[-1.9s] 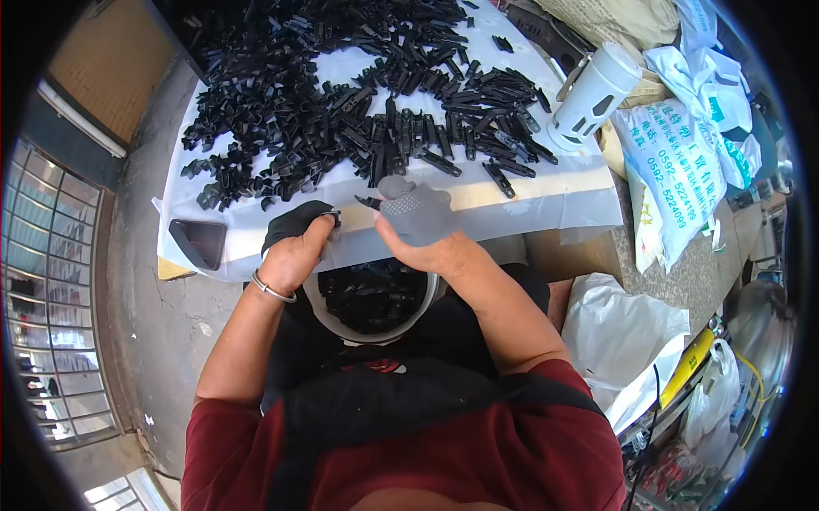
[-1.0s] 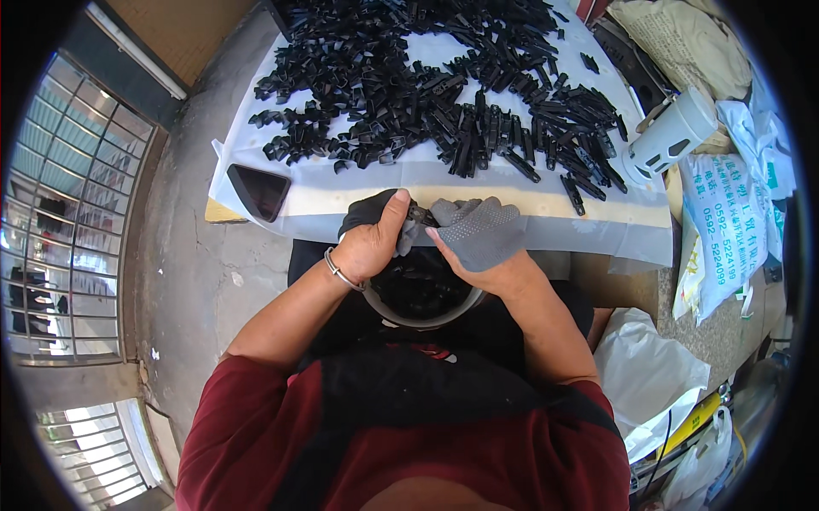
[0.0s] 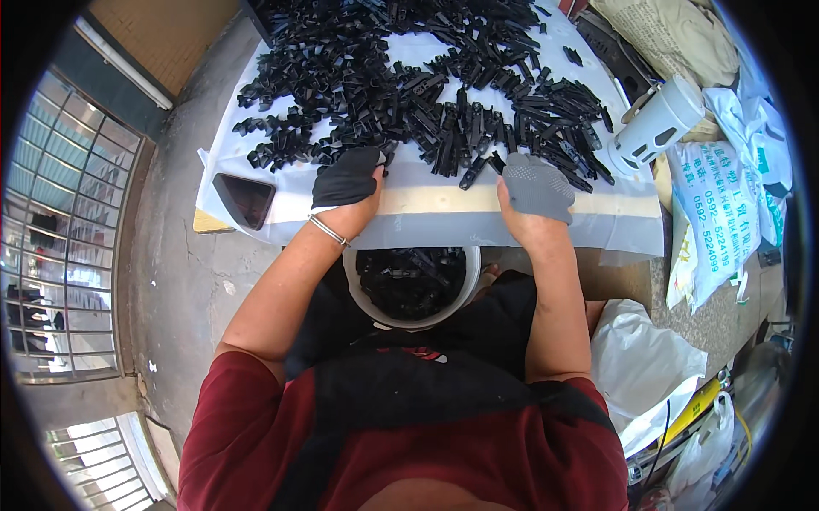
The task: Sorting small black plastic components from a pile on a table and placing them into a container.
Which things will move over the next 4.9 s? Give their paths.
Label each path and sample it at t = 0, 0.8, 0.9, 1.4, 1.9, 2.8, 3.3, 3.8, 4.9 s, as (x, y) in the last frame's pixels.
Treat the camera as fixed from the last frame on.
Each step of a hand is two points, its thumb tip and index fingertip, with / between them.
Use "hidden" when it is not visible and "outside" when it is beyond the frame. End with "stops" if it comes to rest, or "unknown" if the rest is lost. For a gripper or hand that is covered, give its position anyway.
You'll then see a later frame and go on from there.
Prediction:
long black plastic piece: (498, 164) (437, 189) (433, 194) (414, 221) (409, 220) hidden hidden hidden hidden
small black clip: (381, 161) (411, 217) (411, 217) (398, 216) (394, 212) hidden hidden hidden hidden
long black plastic piece: (472, 172) (472, 172) (472, 172) (472, 172) (472, 172) (459, 184) (416, 211) (418, 214) hidden
small black clip: hidden hidden hidden hidden hidden (393, 156) (401, 211) (400, 209) hidden
left hand: (379, 167)/(375, 156) (401, 216)/(398, 193) (403, 216)/(401, 189) (397, 212)/(402, 216) (382, 193)/(394, 208) (386, 164)/(383, 148) (396, 208)/(397, 176) (377, 194)/(401, 211) (394, 155)/(389, 146)
right hand: (502, 181)/(512, 171) (438, 215)/(430, 190) (437, 216)/(428, 189) (409, 234)/(416, 216) (419, 233)/(429, 216) (479, 186)/(470, 169) (417, 222)/(420, 196) (416, 229)/(426, 208) (445, 175)/(455, 169)

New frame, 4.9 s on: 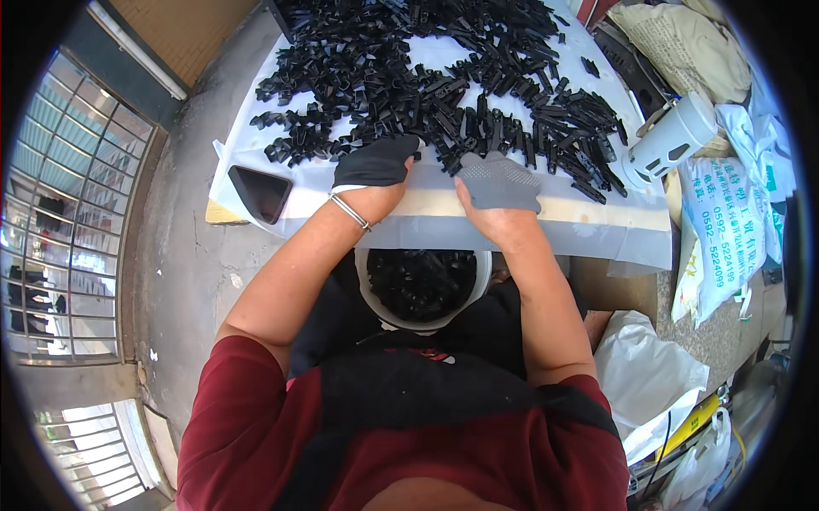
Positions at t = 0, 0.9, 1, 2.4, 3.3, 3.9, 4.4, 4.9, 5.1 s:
long black plastic piece: (456, 167) (436, 209) (435, 210) hidden hidden hidden hidden hidden hidden
small black clip: (416, 155) (423, 203) (423, 205) hidden hidden hidden hidden hidden hidden
long black plastic piece: hidden (447, 179) (447, 179) (430, 187) (439, 200) (431, 210) (413, 226) hidden hidden
small black clip: hidden hidden hidden (392, 152) (406, 179) (416, 201) hidden hidden hidden
long black plastic piece: hidden hidden hidden (455, 150) (455, 150) (455, 150) (455, 150) (463, 153) (455, 176)
left hand: (414, 156)/(409, 146) (419, 194)/(417, 204) (421, 198)/(421, 209) (387, 152)/(387, 143) (413, 186)/(417, 199) (407, 178)/(413, 201) (409, 196)/(401, 213) (384, 168)/(384, 161) (396, 188)/(393, 164)
right hand: (464, 178)/(474, 173) (445, 213)/(451, 189) (443, 216)/(449, 191) (432, 195)/(446, 184) (433, 214)/(441, 192) (440, 224)/(448, 208) (420, 232)/(430, 219) (455, 181)/(465, 170) (467, 190)/(473, 171)

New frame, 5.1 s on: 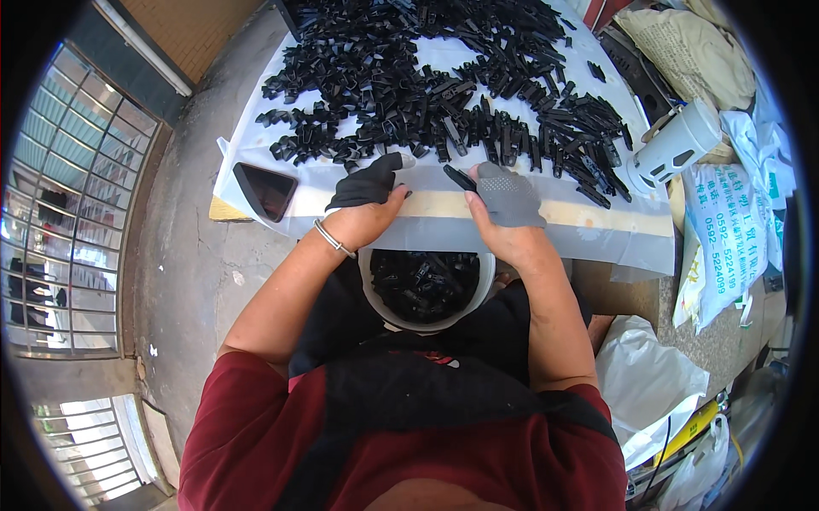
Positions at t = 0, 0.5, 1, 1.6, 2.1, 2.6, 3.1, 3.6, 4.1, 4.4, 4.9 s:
long black plastic piece: (461, 179) (430, 219) (433, 220) hidden hidden hidden hidden hidden hidden hidden hidden
small black clip: (407, 193) (415, 212) (416, 213) hidden hidden hidden hidden hidden hidden hidden hidden
long black plastic piece: (454, 135) (454, 135) (454, 135) (450, 129) (467, 168) (422, 237) (426, 222) (425, 223) hidden hidden hidden
small black clip: hidden hidden hidden hidden (405, 165) (406, 236) (409, 213) (411, 213) hidden hidden hidden
long black plastic piece: hidden hidden hidden hidden hidden hidden hidden hidden hidden (447, 119) (476, 175)
small black clip: hidden hidden hidden hidden hidden hidden hidden hidden (406, 167) (414, 167) (427, 167)
left hand: (401, 190)/(398, 165) (416, 220)/(423, 209) (406, 196)/(417, 209) (381, 152)/(375, 134) (393, 165)/(397, 154) (418, 235)/(419, 210) (394, 193)/(407, 213) (403, 199)/(412, 215) (404, 174)/(397, 162) (415, 167)/(417, 159) (411, 164)/(410, 163)
right hand: (472, 193)/(479, 174) (420, 239)/(428, 219) (438, 237)/(449, 217) (433, 169)/(445, 153) (476, 185)/(478, 168) (418, 252)/(421, 227) (432, 236)/(442, 219) (437, 239)/(444, 224) (455, 165)/(457, 147) (462, 152)/(461, 129) (479, 191)/(483, 175)

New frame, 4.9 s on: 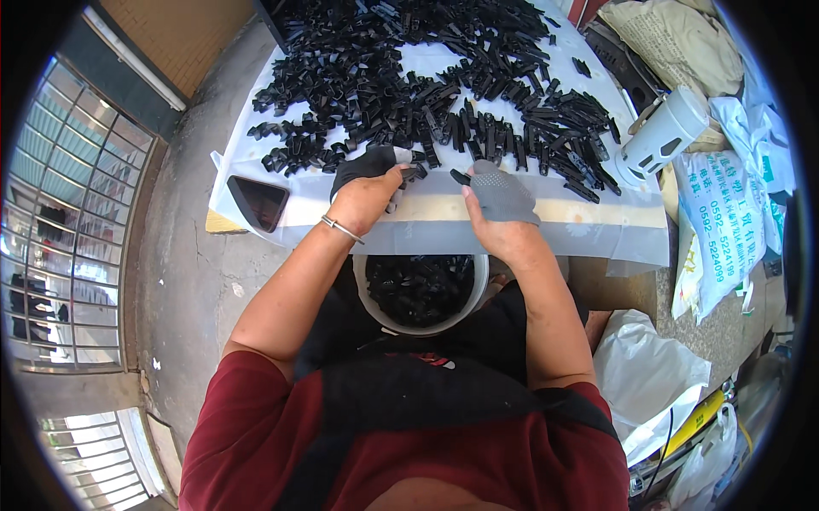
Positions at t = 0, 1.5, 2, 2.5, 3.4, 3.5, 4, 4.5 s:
long black plastic piece: (461, 178) (430, 243) (434, 236) (429, 226) hidden hidden hidden hidden
small black clip: (413, 172) (417, 245) (420, 235) (407, 219) hidden hidden hidden hidden
long black plastic piece: (476, 151) (476, 151) (476, 151) (476, 151) (468, 172) (467, 174) (463, 186) (427, 241)
left hand: (397, 170)/(397, 169) (417, 244)/(427, 236) (417, 238)/(421, 241) (393, 208)/(404, 222) (381, 235)/(399, 228) (386, 243)/(403, 238) (415, 251)/(419, 251) (423, 254)/(425, 229)
right hand: (465, 193)/(469, 177) (422, 259)/(420, 229) (421, 252)/(426, 227) (435, 240)/(442, 218) (471, 165)/(481, 162) (474, 160)/(483, 154) (480, 200)/(479, 178) (439, 246)/(426, 219)

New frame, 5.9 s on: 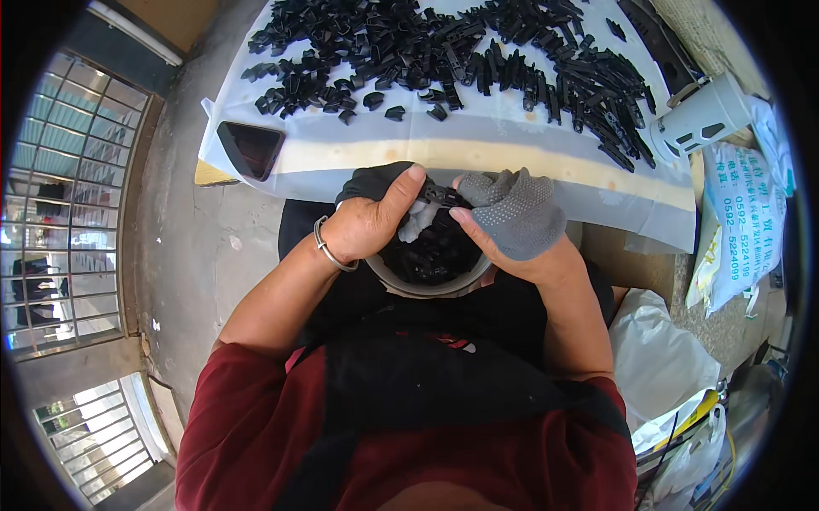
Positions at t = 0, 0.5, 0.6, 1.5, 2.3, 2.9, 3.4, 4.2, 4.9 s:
small black clip: hidden hidden hidden (407, 97) (424, 157) (433, 164) (435, 166) hidden hidden
long black plastic piece: hidden hidden hidden (495, 93) (495, 93) (495, 93) (495, 93) (472, 130) (449, 166)
small black clip: hidden hidden hidden (438, 116) (438, 116) (438, 116) (438, 116) (443, 114) (434, 162)
left hand: (420, 168)/(427, 194) (410, 130)/(395, 111) (415, 102)/(414, 81) (405, 95)/(407, 77) (415, 156)/(425, 159) (415, 135)/(426, 156) (431, 136)/(429, 162) (435, 128)/(432, 116) (430, 170)/(423, 134)
right hand: (457, 219)/(461, 188) (502, 142)/(513, 128) (546, 108)/(557, 106) (511, 130)/(517, 110) (435, 181)/(448, 154) (455, 188)/(462, 162) (453, 191)/(462, 178) (502, 112)/(500, 102) (434, 182)/(442, 158)

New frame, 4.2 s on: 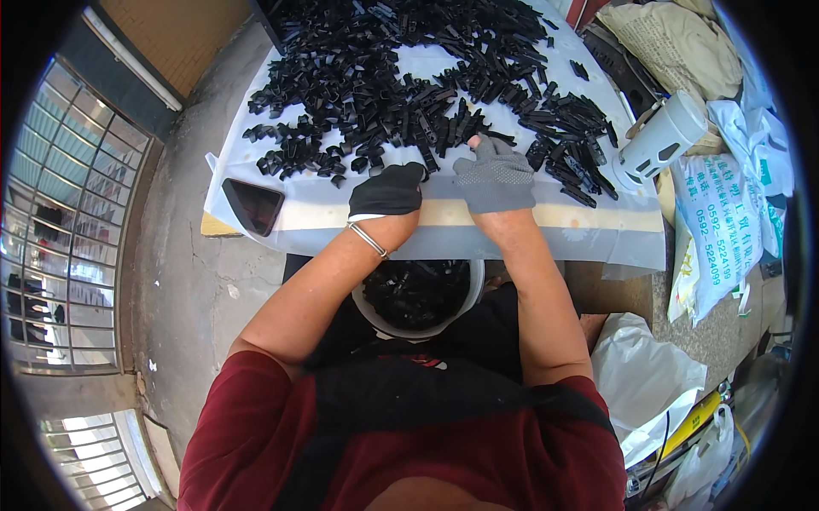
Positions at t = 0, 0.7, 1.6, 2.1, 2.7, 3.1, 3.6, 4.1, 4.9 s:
long black plastic piece: (444, 190) (425, 224) (422, 231) hidden hidden hidden hidden hidden hidden
small black clip: (421, 175) (413, 221) (409, 224) hidden hidden hidden hidden hidden hidden
long black plastic piece: hidden (496, 177) (496, 177) (496, 177) (480, 175) (440, 217) (435, 213) (433, 225) (414, 231)
small black clip: hidden (420, 174) (420, 174) (420, 174) (425, 196) (427, 211) (411, 212) (418, 218) (403, 223)
left hand: (415, 188)/(413, 176) (411, 227)/(404, 195) (403, 202)/(409, 220) (415, 220)/(404, 235) (415, 179)/(414, 163) (426, 215)/(421, 192) (398, 197)/(417, 214) (409, 197)/(413, 214) (395, 206)/(395, 225)
right hand: (474, 169)/(471, 160) (415, 237)/(421, 215) (430, 244)/(437, 224) (410, 257)/(417, 240) (482, 184)/(494, 179) (429, 228)/(438, 203) (433, 227)/(443, 204) (441, 239)/(446, 218) (417, 248)/(424, 235)

